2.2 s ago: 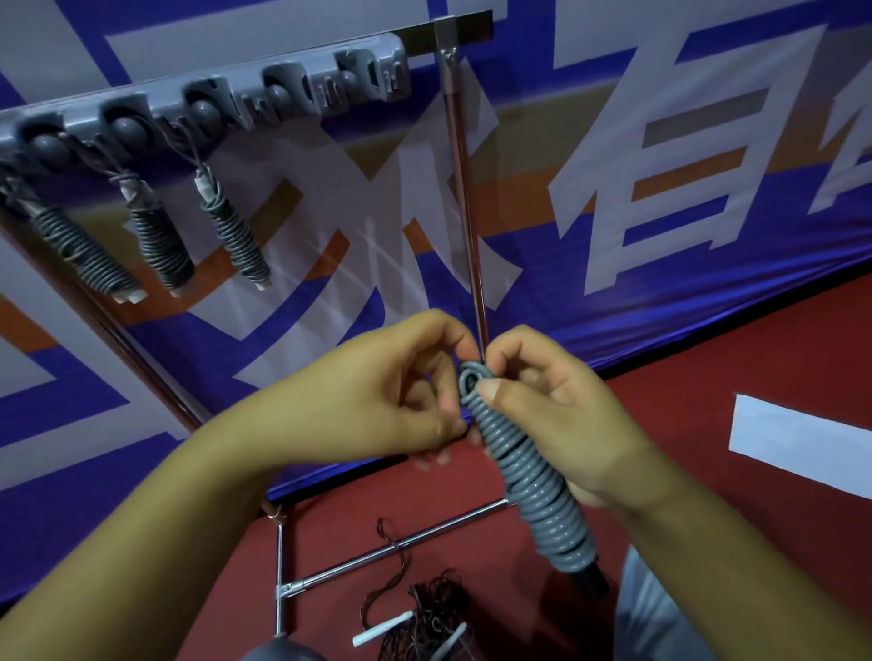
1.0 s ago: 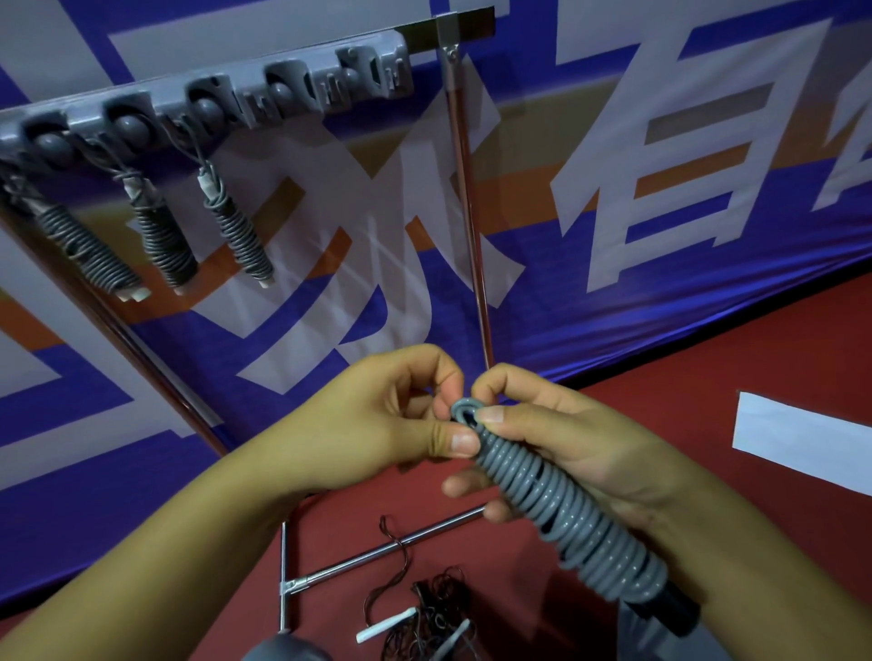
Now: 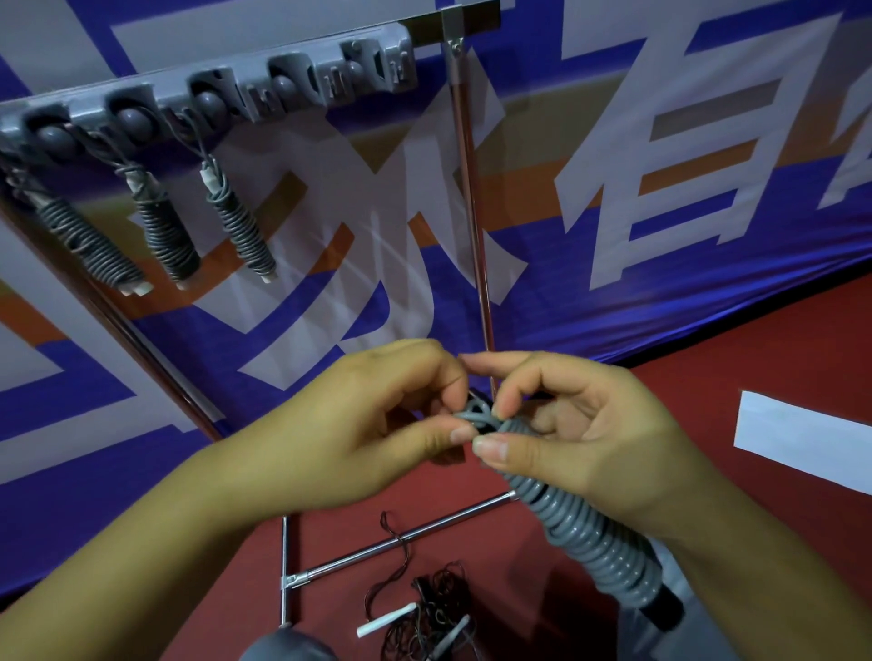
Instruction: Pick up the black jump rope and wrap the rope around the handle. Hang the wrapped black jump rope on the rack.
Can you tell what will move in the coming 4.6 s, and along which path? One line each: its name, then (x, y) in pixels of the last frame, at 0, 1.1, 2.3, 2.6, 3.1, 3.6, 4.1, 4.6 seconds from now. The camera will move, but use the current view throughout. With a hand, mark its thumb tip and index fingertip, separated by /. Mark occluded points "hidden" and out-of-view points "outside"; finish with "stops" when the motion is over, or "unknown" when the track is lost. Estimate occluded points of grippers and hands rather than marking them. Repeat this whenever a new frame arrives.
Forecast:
gray jump rope with black handles: (575, 521) (531, 423) (445, 342) (360, 258) (299, 206) (268, 181) (281, 184) (288, 187)
left hand: (474, 421)/(459, 412) (478, 354)/(458, 347) (363, 240)/(371, 250) (291, 145)/(284, 163) (246, 96)/(254, 114) (234, 81)/(243, 97) (244, 84)/(249, 94) (244, 82)/(260, 77)
right hand: (479, 461)/(497, 433) (467, 376)/(464, 363) (382, 260)/(376, 205) (307, 169)/(289, 149) (266, 108)/(272, 114) (260, 99)/(265, 108) (255, 92)/(261, 100) (261, 91)/(264, 102)

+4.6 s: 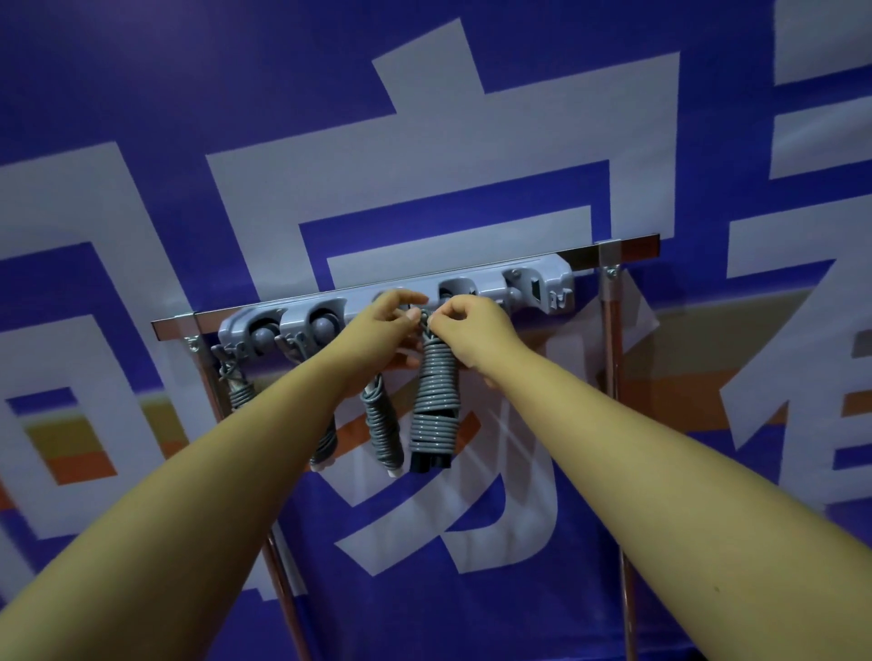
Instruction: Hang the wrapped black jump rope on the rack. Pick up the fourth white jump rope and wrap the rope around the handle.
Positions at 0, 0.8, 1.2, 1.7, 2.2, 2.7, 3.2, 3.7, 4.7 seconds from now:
left hand: (418, 309)/(432, 305) (418, 325)/(414, 289) (440, 498)/(423, 472) outside outside outside outside outside outside
right hand: (431, 316)/(430, 323) (432, 327)/(444, 330) (461, 502)/(477, 462) outside outside outside outside outside (500, 628)/outside

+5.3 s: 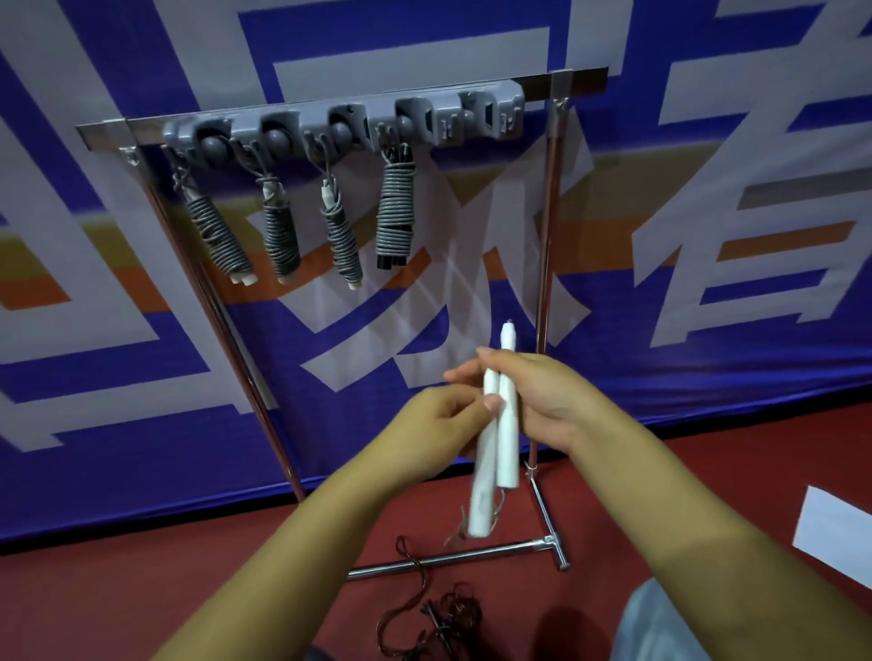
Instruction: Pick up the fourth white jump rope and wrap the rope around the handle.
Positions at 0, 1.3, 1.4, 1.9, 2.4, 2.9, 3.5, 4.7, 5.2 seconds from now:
gray jump rope with white handles: (497, 429) (499, 338) (510, 315) (542, 239) (515, 261) (522, 260) (536, 281) (549, 476) (457, 396)
left hand: (497, 395)/(498, 414) (480, 410)/(481, 404) (460, 403)/(472, 413) (456, 505)/(450, 513) (501, 329)/(501, 315) (461, 421)/(461, 446) (443, 343)/(448, 309) (497, 316)/(490, 309) (378, 211)/(398, 223)
right hand: (472, 351)/(455, 375) (442, 326)/(425, 325) (460, 298)/(444, 296) (498, 213)/(485, 210) (461, 244)/(446, 241) (479, 233)/(468, 234) (485, 259)/(472, 254) (489, 304)/(484, 289) (502, 341)/(493, 323)

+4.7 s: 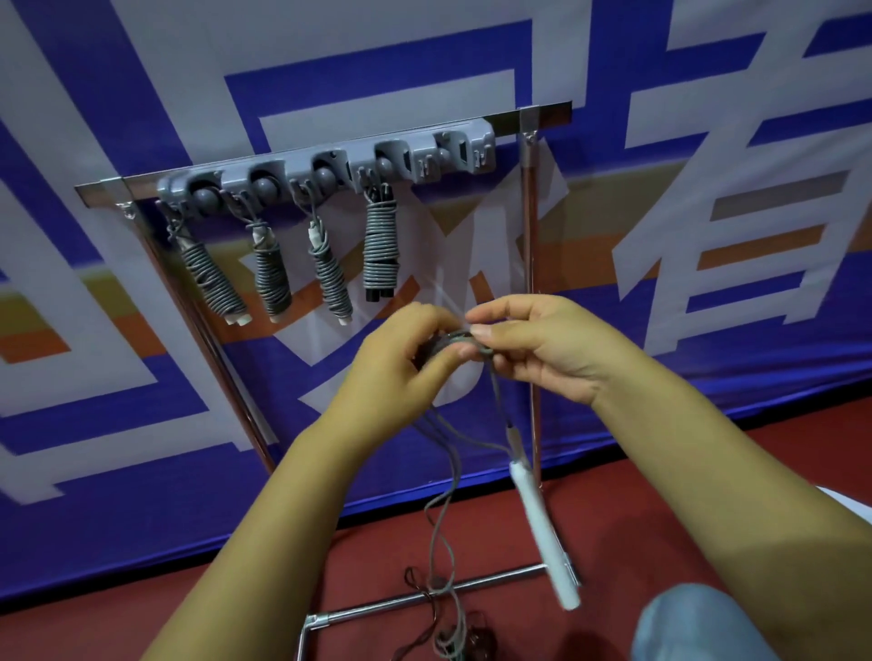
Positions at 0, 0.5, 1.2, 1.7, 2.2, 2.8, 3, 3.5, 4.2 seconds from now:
gray jump rope with white handles: (529, 497) (440, 426) (452, 406) (458, 439) (523, 512) (534, 459) (539, 456) (471, 470) (477, 444)
left hand: (476, 345)/(469, 338) (359, 253)/(378, 263) (256, 190)/(284, 185) (357, 267)/(361, 280) (457, 297)/(478, 343) (363, 284)/(351, 305) (358, 308)/(356, 322) (472, 469)/(478, 475) (443, 348)/(474, 343)
right hand: (469, 332)/(464, 319) (486, 366)/(476, 350) (524, 416)/(508, 406) (505, 330)/(470, 334) (463, 334)/(461, 312) (487, 410)/(501, 417) (482, 396)/(492, 407) (459, 336)/(453, 347) (447, 368)/(429, 377)

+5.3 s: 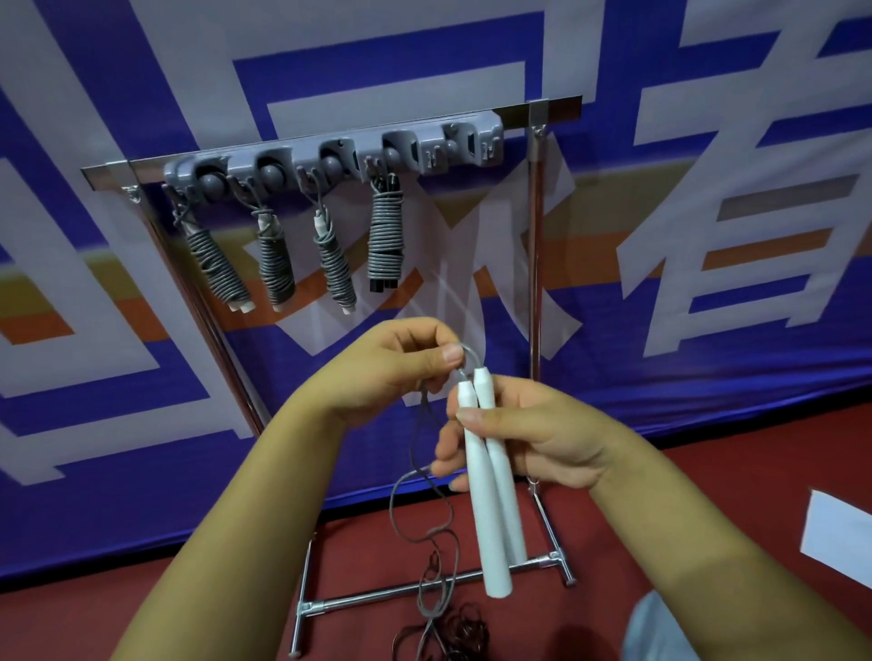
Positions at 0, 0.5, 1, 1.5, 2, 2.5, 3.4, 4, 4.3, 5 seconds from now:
gray jump rope with white handles: (492, 477) (477, 409) (484, 403) (496, 433) (514, 410) (526, 377) (523, 374) (556, 374) (565, 359) (542, 410)
left hand: (477, 351)/(468, 361) (460, 314)/(456, 332) (470, 301)/(462, 322) (464, 317)/(473, 326) (470, 359)/(473, 377) (489, 472)/(498, 452) (506, 414)/(502, 409) (480, 393)/(482, 418) (494, 417)/(498, 438) (467, 449)/(483, 442)
right hand: (449, 417)/(445, 420) (440, 401)/(448, 367) (450, 373)/(448, 373) (455, 386)/(446, 393) (490, 332)/(493, 348) (531, 281)/(516, 310) (522, 314)/(505, 316) (543, 324)/(521, 340) (548, 312)/(531, 335) (506, 363)/(498, 390)

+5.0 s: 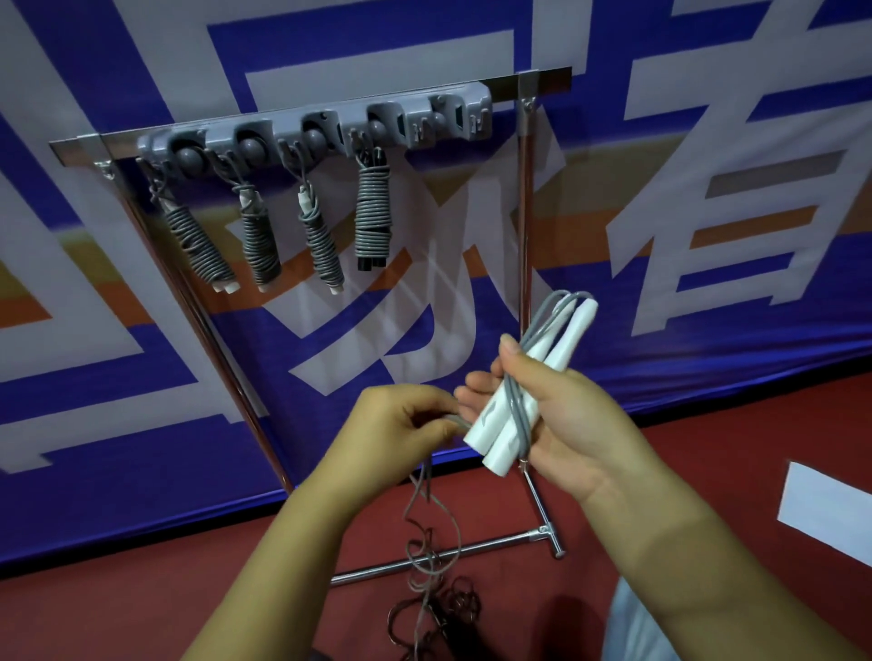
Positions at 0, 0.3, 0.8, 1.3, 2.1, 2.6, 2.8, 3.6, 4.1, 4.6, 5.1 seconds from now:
gray jump rope with white handles: (531, 383) (541, 395) (554, 357) (565, 354) (549, 355) (524, 373) (520, 387) (525, 397) (532, 371) (534, 371) (539, 345)
left hand: (457, 424)/(473, 416) (452, 411)/(452, 410) (492, 392)/(527, 414) (511, 425)/(494, 429) (527, 437)/(545, 485) (501, 452)/(509, 452) (468, 430)/(476, 415) (455, 418)/(449, 417) (481, 405)/(507, 408) (507, 486)/(515, 466) (489, 400)/(509, 403)
right hand: (495, 337)/(487, 364) (505, 360)/(492, 365) (521, 323)/(491, 339) (543, 318)/(514, 320) (525, 325)/(497, 334) (521, 323)/(498, 346) (504, 344)/(479, 360) (489, 366)/(459, 389) (496, 341)/(475, 358) (504, 344)/(487, 348) (507, 314)/(479, 325)

